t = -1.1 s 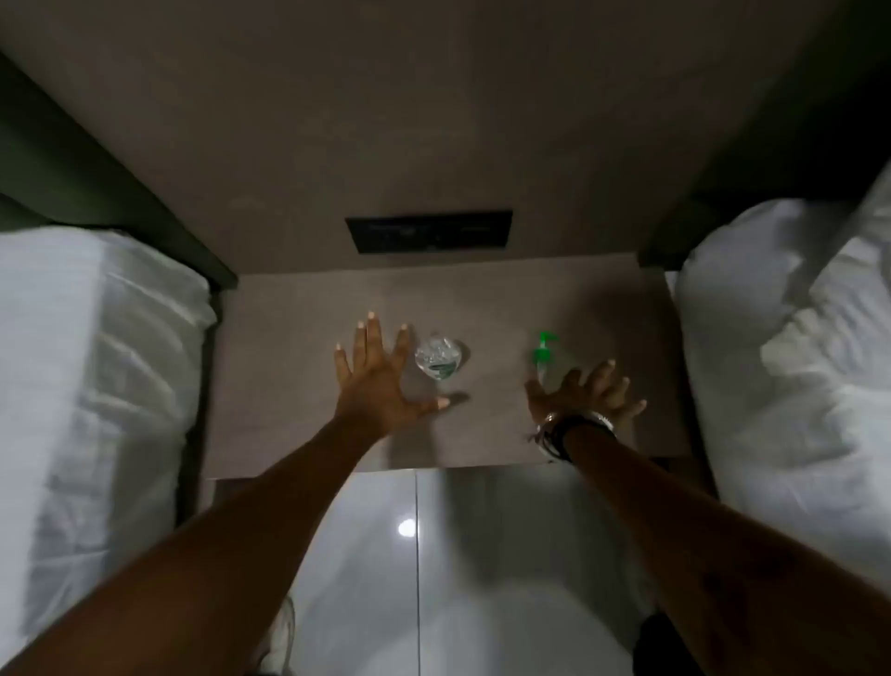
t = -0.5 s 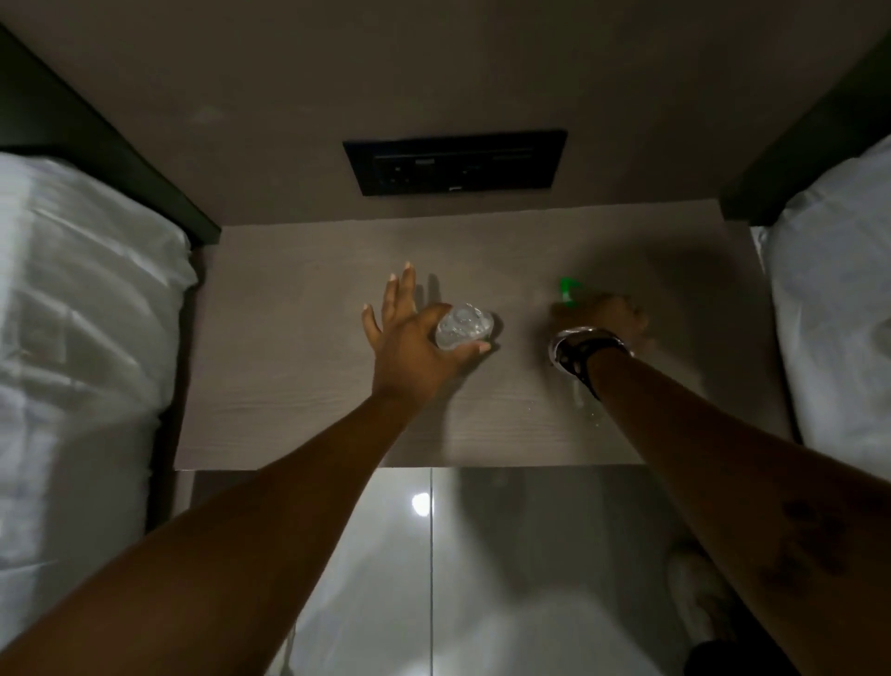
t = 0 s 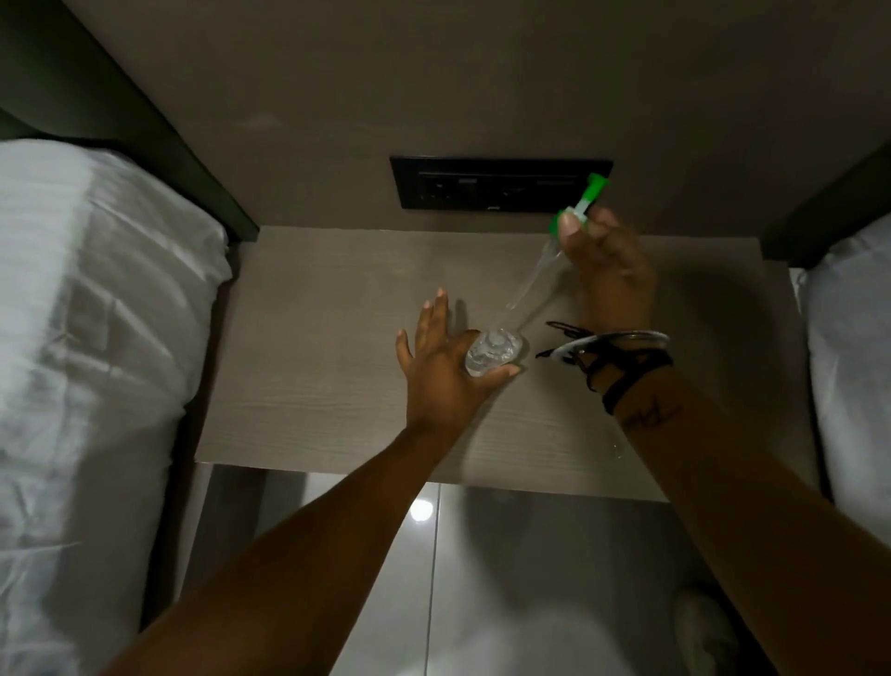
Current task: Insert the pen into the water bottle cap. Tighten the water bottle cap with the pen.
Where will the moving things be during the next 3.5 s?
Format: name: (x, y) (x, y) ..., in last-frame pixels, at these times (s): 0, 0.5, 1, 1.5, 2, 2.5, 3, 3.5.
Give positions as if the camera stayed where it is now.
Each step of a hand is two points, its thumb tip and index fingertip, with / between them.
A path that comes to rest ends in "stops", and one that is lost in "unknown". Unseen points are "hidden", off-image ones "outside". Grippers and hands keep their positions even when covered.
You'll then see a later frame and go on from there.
green pump dispenser cap with tube: (571, 216) (502, 318) (501, 331) (494, 337) (499, 332) stops
left hand: (519, 365)/(491, 336) (513, 360)/(490, 336) (507, 361)/(481, 338) (498, 363)/(477, 339) (502, 362)/(478, 336) (499, 361)/(479, 335) (502, 365)/(482, 336) (499, 371)/(488, 335)
right hand: (556, 223)/(559, 222) (487, 342)/(502, 321) (479, 353)/(494, 322) (470, 360)/(509, 317) (473, 352)/(499, 328) (470, 351)/(489, 316) (479, 350)/(502, 317) (472, 346)/(530, 323)

